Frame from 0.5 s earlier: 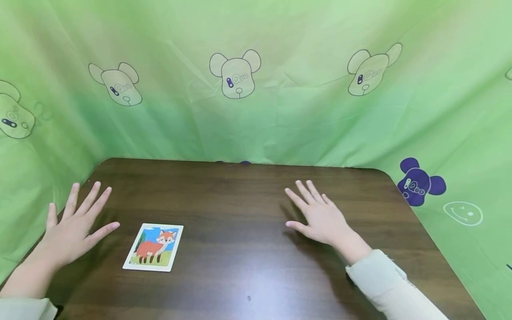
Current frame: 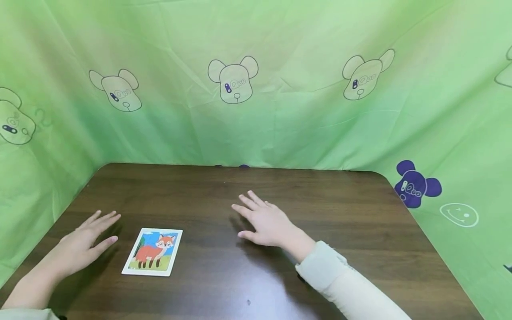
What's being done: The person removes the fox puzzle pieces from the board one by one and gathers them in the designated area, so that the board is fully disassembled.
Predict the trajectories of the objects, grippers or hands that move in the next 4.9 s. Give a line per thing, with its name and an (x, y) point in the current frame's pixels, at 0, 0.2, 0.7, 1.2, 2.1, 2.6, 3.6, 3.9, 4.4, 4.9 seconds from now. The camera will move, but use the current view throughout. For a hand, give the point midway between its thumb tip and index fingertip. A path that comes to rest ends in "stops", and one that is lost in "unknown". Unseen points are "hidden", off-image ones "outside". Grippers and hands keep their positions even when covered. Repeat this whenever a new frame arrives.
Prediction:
wooden fox puzzle board: (152, 252) (152, 252) (152, 252) (152, 252) (162, 249) (179, 245) (204, 236) (209, 236) (223, 237) (239, 241)
sky and treetop corner puzzle piece: (148, 237) (148, 237) (148, 237) (148, 237) (156, 236) (172, 232) (194, 225) (198, 224) (212, 225) (227, 229)
sky and fox ear edge puzzle piece: (159, 238) (159, 238) (159, 238) (159, 238) (168, 236) (183, 232) (205, 224) (210, 223) (223, 225) (238, 229)
fox head corner puzzle piece: (170, 239) (170, 239) (170, 239) (170, 239) (179, 235) (193, 231) (215, 223) (220, 223) (233, 225) (249, 230)
left hand: (134, 224) (139, 229) (146, 234) (150, 238) (163, 240) (179, 236) (202, 228) (208, 228) (222, 229) (237, 233)
right hand: (249, 219) (232, 225) (199, 240) (191, 245) (199, 245) (215, 242) (236, 234) (241, 234) (254, 236) (271, 241)

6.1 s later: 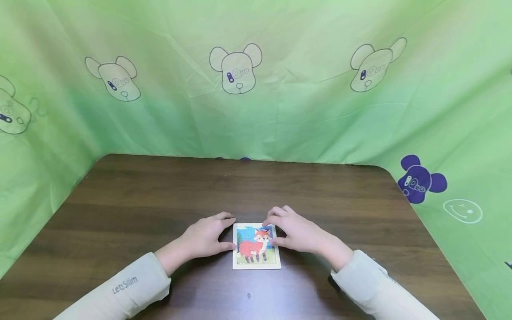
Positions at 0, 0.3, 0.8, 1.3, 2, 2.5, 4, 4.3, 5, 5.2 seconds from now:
right hand: (280, 235) (267, 233) (257, 234) (259, 235) (257, 236) (257, 235) (254, 235) (255, 231) stops

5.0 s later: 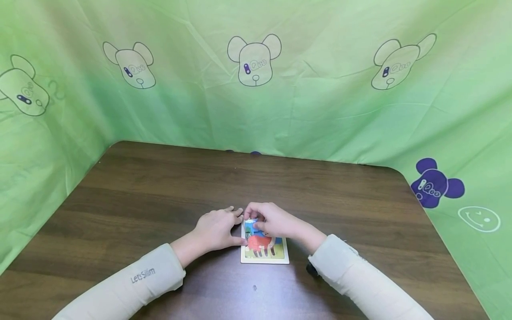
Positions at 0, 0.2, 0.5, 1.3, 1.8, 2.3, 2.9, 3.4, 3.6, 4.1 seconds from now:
sky and treetop corner puzzle piece: (251, 226) (252, 225) (255, 227) (275, 222) (288, 216) (293, 214) (292, 215) hidden hidden hidden
right hand: (264, 223) (265, 223) (268, 224) (288, 220) (301, 215) (306, 212) (306, 209) (283, 216) (277, 220) (274, 229)

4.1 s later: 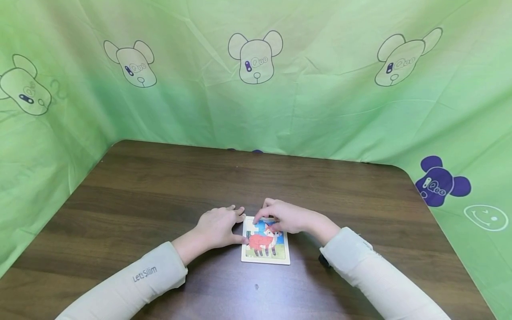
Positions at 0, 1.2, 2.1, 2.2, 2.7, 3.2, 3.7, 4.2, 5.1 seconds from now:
sky and fox ear edge puzzle piece: (265, 227) (264, 225) (265, 225) (266, 225) (271, 223) (282, 220) (298, 216) (309, 214) (313, 213)
right hand: (276, 228) (277, 226) (278, 225) (278, 225) (283, 223) (296, 218) (311, 215) (322, 213) (325, 210)

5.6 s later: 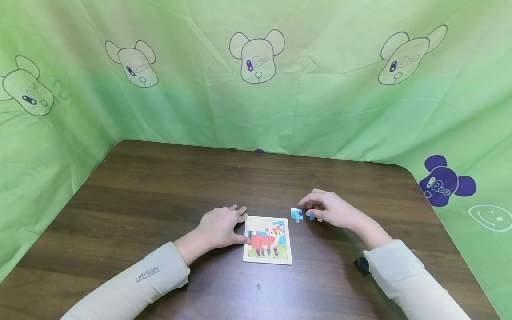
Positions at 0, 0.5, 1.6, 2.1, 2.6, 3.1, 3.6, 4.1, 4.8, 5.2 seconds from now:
fox head corner puzzle piece: (279, 228) (279, 228) (279, 227) (279, 226) (280, 225) (287, 223) (302, 219) (319, 219) (333, 216) (335, 216)
right hand: (318, 210) (293, 226) (290, 232) (289, 230) (288, 229) (297, 225) (311, 221) (328, 221) (342, 217) (343, 217)

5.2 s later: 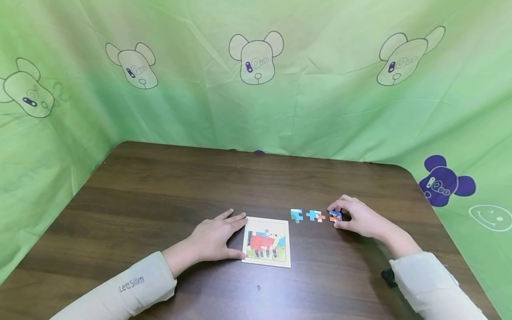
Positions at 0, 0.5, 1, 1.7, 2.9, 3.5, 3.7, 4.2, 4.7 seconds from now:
right hand: (343, 218) (332, 216) (292, 222) (272, 236) stops

